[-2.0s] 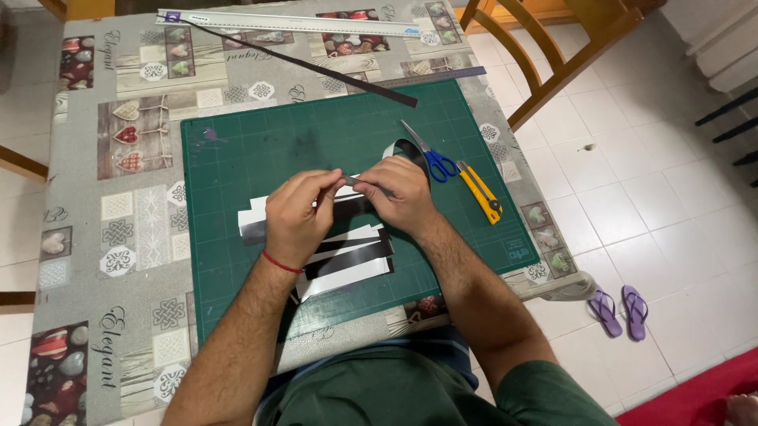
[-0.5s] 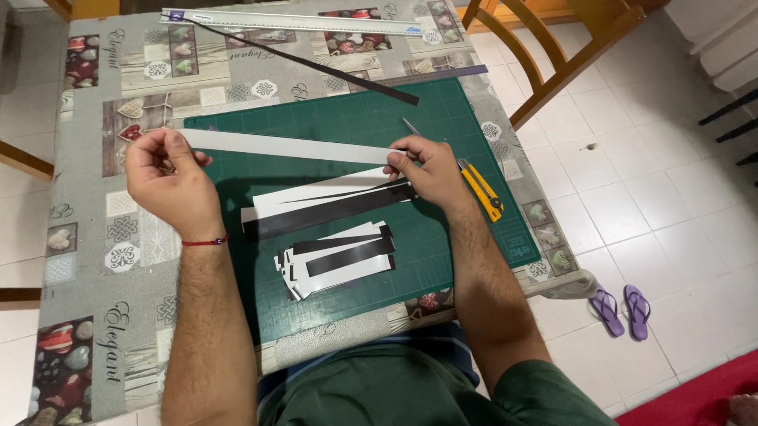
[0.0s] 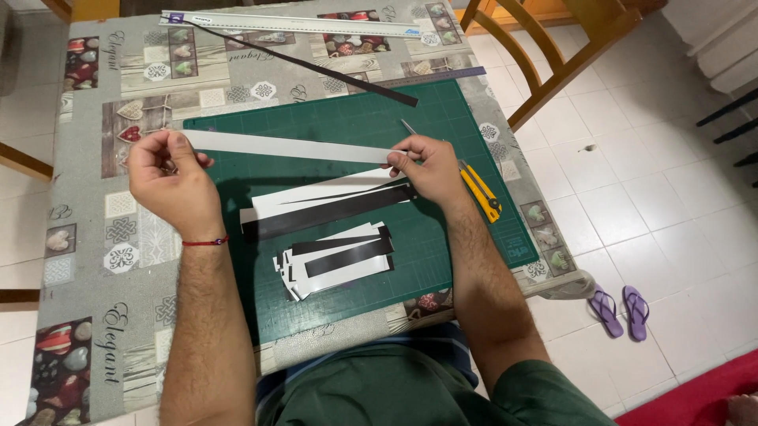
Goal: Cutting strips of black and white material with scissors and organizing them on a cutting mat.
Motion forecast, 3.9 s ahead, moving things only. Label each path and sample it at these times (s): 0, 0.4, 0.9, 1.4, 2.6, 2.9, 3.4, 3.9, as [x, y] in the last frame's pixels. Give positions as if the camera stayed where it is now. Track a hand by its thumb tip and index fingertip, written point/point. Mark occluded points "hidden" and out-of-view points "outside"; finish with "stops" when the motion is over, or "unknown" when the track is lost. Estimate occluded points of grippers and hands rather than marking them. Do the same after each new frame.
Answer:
blue-handled scissors: [410, 129] [410, 129] [410, 129] [421, 143] [429, 158] [376, 158] [332, 195] [340, 192]
long black-and-white strip: [290, 148] [283, 145] [267, 181] [254, 180] [283, 179] [300, 164] [271, 142] [297, 157]
left hand: [174, 134]/[173, 135] [173, 134]/[173, 132] [355, 193]/[353, 173] [334, 181]/[334, 178] [337, 179]/[326, 158] [318, 168]/[303, 151] [259, 143]/[279, 152] [286, 151]/[303, 164]
right hand: [387, 156]/[389, 156] [379, 164]/[379, 163] [355, 188]/[350, 184] [415, 186]/[424, 169] [431, 178]/[447, 170] [390, 180]/[389, 158] [382, 216]/[344, 213] [381, 212]/[345, 210]

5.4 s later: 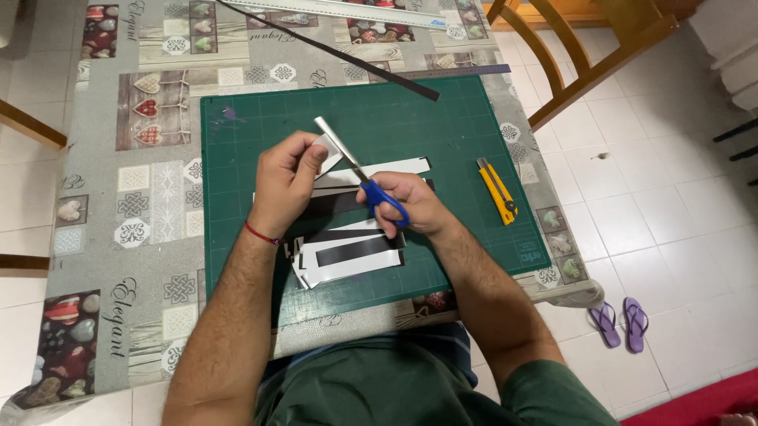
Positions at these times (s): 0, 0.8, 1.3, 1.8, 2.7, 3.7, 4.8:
blue-handled scissors: [367, 183] [422, 156] stops
long black-and-white strip: [328, 154] [335, 150] [363, 181] [383, 147] [468, 104] [396, 122] [326, 153]
black-and-white strip piece: hidden hidden hidden [342, 170] [343, 183] [337, 164] [348, 155]
left hand: [322, 143]/[326, 158] [346, 155]/[341, 156] [373, 179]/[385, 178] [349, 163]/[353, 164] [284, 175]/[282, 158] [335, 201]/[332, 166] [295, 134]/[266, 117]
right hand: [378, 209]/[362, 201] [433, 168]/[428, 163] [357, 194]/[348, 172] [372, 173]/[374, 172] [454, 122]/[437, 121] [400, 147]/[392, 165] [369, 184]/[364, 171]

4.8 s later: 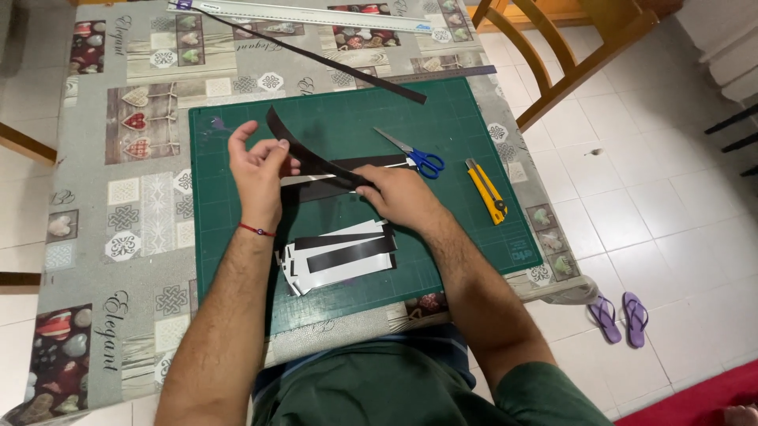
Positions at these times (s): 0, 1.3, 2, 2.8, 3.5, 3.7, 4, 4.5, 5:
blue-handled scissors: [413, 155] [413, 155] [413, 155] [413, 155] [413, 155] [409, 146] [418, 150] [411, 155] [377, 177]
long black-and-white strip: [314, 160] [355, 166] [350, 156] [353, 150] [291, 150] [286, 141] [294, 146] [307, 153] [306, 153]
left hand: [283, 143]/[254, 126] [333, 165]/[349, 159] [327, 168]/[317, 150] [312, 155]/[315, 148] [281, 136]/[293, 132] [282, 135]/[299, 133] [318, 152]/[313, 139] [299, 143]/[316, 154] [300, 146]/[313, 157]
right hand: [357, 188]/[353, 176] [369, 170]/[372, 159] [387, 147]/[395, 133] [397, 142]/[405, 135] [362, 176]/[360, 163] [417, 172]/[415, 159] [427, 168]/[429, 152] [414, 177]/[425, 161] [409, 191]/[374, 191]

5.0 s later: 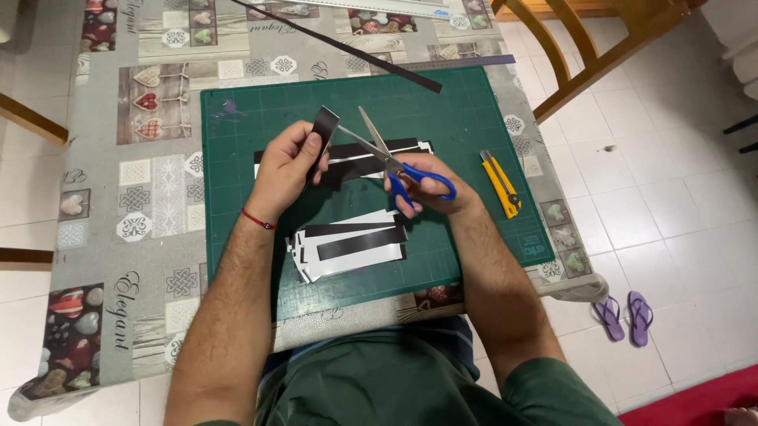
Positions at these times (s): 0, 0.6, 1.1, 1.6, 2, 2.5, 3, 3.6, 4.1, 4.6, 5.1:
blue-handled scissors: [396, 167] [399, 167] [385, 155] [397, 160] [425, 128] [438, 145] [437, 148] [431, 136] stops
long black-and-white strip: [320, 140] [331, 140] [341, 147] [340, 147] [371, 227] [350, 225] stops
black strip with white back: [351, 168] [351, 168] [351, 168] [351, 168] [351, 168] [351, 168] [356, 168] [367, 152] [371, 146] [350, 155] [382, 135]
left hand: [315, 132]/[327, 144] [324, 140]/[334, 154] [337, 146]/[344, 162] [333, 146]/[339, 164] [370, 232]/[358, 229] [323, 173]/[320, 155] [326, 178]/[320, 164] [327, 150]/[326, 151] [349, 157]/[346, 141] [342, 148]/[353, 137] [367, 162]/[366, 146]
right hand: [425, 183]/[388, 181] [421, 184]/[382, 182] [406, 181]/[372, 179] [402, 188]/[384, 182] [402, 157]/[392, 140] [437, 160]/[440, 148] [437, 158]/[438, 152] [387, 167]/[384, 138] [387, 170]/[381, 158] [365, 184]/[372, 176] [382, 157]/[393, 143]

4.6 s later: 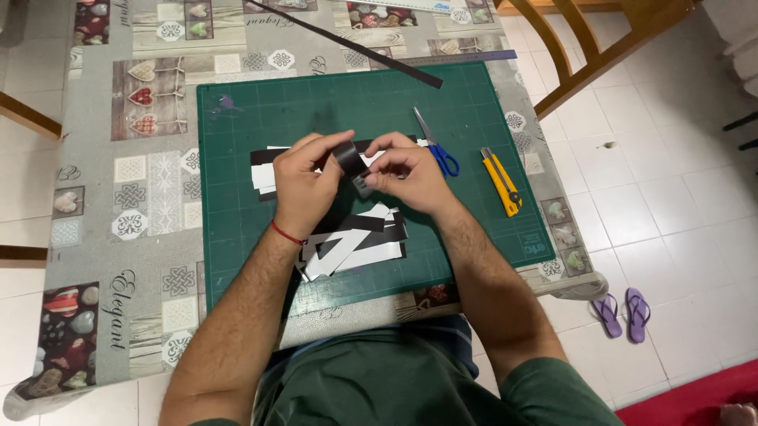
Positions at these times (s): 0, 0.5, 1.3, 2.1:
black strip with white back: [348, 157] [381, 133] [398, 136] [378, 134]
left hand: [340, 145]/[352, 134] [366, 159]/[365, 142] [358, 149]/[355, 143] [332, 135]/[330, 129]
right hand: [363, 181]/[371, 174] [381, 154]/[392, 140] [396, 139]/[420, 113] [414, 132]/[415, 113]

